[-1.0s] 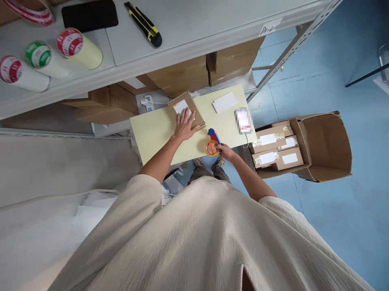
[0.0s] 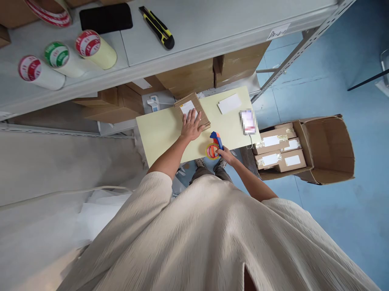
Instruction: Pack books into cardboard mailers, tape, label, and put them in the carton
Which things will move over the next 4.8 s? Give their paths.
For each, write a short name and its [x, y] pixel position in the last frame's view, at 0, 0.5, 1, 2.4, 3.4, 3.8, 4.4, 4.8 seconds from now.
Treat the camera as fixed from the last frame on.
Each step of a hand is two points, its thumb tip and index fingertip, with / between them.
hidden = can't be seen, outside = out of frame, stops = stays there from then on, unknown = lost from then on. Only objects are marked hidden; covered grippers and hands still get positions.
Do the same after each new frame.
small brown cardboard mailer: [192, 115] [193, 115] [191, 114] [187, 131] [190, 130] [186, 129] [183, 127] [183, 127]
orange and blue tape dispenser: [215, 145] [209, 142] [215, 147] [225, 130] stops
left hand: [206, 126]/[200, 112] [203, 125]/[200, 113] [202, 123]/[198, 111] [172, 122]/[164, 116] [186, 140]/[182, 127] [183, 137]/[181, 124] [217, 118]/[222, 111] [219, 119]/[222, 114]
right hand: [216, 152]/[217, 150] [209, 149]/[211, 144] [213, 150]/[219, 146] [195, 122]/[200, 113] [201, 132]/[204, 118] [203, 126]/[206, 117] [231, 114]/[230, 110] [232, 111]/[229, 103]

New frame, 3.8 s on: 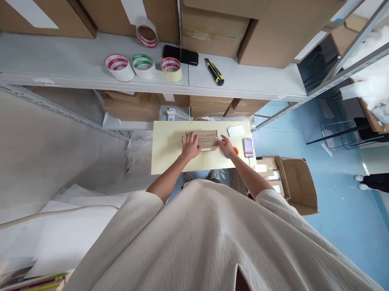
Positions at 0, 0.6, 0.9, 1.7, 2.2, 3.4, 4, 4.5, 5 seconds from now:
white shipping label: hidden hidden hidden [236, 128] [235, 127] [226, 130] [224, 131] [224, 132] [225, 128]
left hand: [199, 146]/[199, 135] [230, 137]/[234, 133] [229, 139]/[231, 136] [233, 135]/[235, 131] [233, 135]/[234, 129] [221, 126]/[222, 125] [220, 127]/[222, 128] [219, 128]/[221, 128] [222, 125]/[223, 126]
right hand: [218, 140]/[220, 135] [237, 138]/[235, 135] [237, 136]/[234, 130] [244, 133]/[240, 134] [240, 130]/[236, 129] [240, 130]/[241, 127] [228, 129]/[229, 130] [228, 130]/[229, 129] [232, 128]/[231, 131]

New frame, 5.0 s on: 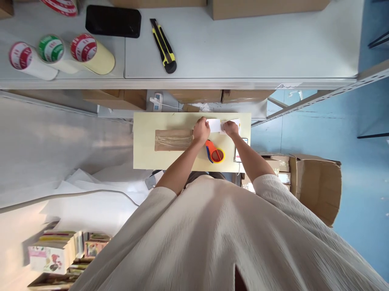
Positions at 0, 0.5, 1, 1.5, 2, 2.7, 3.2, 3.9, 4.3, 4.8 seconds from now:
white shipping label: [213, 125] [205, 124] [184, 154] [162, 147] [157, 157] [164, 155] [135, 133] [71, 167] [73, 162] [110, 137]
white label backing paper: hidden hidden hidden hidden hidden hidden [153, 129] [98, 146] hidden hidden
left hand: [207, 123]/[209, 123] [194, 121]/[193, 121] [181, 145]/[179, 134] [160, 143]/[164, 142] [160, 147]/[165, 145] [163, 145]/[164, 146] [126, 130]/[126, 136] [60, 171]/[62, 173] [58, 168]/[64, 170] [97, 142]/[88, 141]
right hand: [225, 124]/[223, 128] [220, 121]/[221, 127] [177, 143]/[182, 140] [154, 146]/[167, 145] [146, 153]/[160, 150] [153, 151]/[164, 151] [157, 129]/[167, 132] [92, 145]/[104, 143] [90, 166]/[86, 153] [120, 141]/[127, 138]

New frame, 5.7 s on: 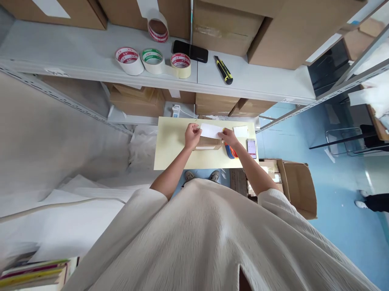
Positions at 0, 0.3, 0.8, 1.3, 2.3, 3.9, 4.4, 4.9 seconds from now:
small brown cardboard mailer: [208, 141] [208, 141] [206, 139] [207, 138] [207, 136] [271, 203] [264, 198] [259, 196]
white shipping label: [211, 131] [208, 133] [206, 136] [206, 137] [207, 133] [272, 203] [265, 199] [260, 197]
left hand: [201, 130]/[198, 127] [198, 136]/[197, 131] [196, 139]/[197, 132] [199, 140]/[205, 137] [201, 139]/[195, 129] unknown
right hand: [217, 134]/[222, 135] [216, 135]/[218, 133] [214, 137]/[213, 130] [213, 138]/[209, 136] [215, 144]/[221, 132] [279, 208]/[281, 204] [270, 198]/[271, 195] [264, 196]/[265, 194]

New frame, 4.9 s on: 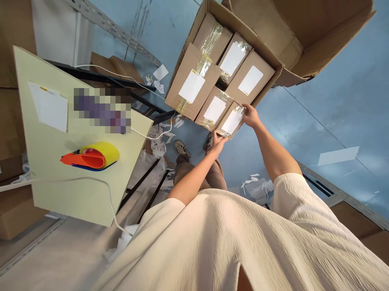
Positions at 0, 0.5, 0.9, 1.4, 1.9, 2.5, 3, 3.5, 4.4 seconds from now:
white shipping label: [232, 121] [230, 120] [225, 131] hidden hidden hidden hidden hidden hidden
left hand: [227, 138]/[214, 129] [219, 138]/[217, 131] [208, 135]/[208, 130] [124, 195]/[122, 188] [115, 250]/[109, 249] [158, 270]/[154, 270] [169, 283]/[166, 283] [171, 279]/[171, 277] [164, 285]/[163, 286]
right hand: [237, 114]/[239, 106] [223, 127]/[225, 121] [220, 124]/[216, 119] [142, 182]/[140, 176] [110, 236]/[111, 231] [140, 263]/[143, 258] [151, 282]/[152, 277] [151, 280]/[151, 277] [145, 284]/[144, 281]

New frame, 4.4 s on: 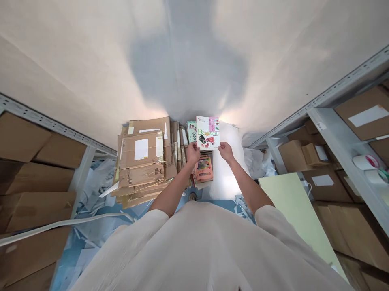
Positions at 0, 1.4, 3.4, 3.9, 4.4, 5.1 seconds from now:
white and pink illustrated book: [208, 133] [307, 220] [314, 217] [298, 204] [297, 204] [315, 217]
left hand: [198, 147]/[198, 145] [284, 211]/[287, 211] [307, 213]/[306, 215] [287, 199]/[289, 197] [284, 201]/[285, 197] [306, 212]/[305, 215]
right hand: [218, 147]/[218, 145] [296, 234]/[296, 233] [310, 220]/[307, 221] [293, 216]/[291, 215] unknown

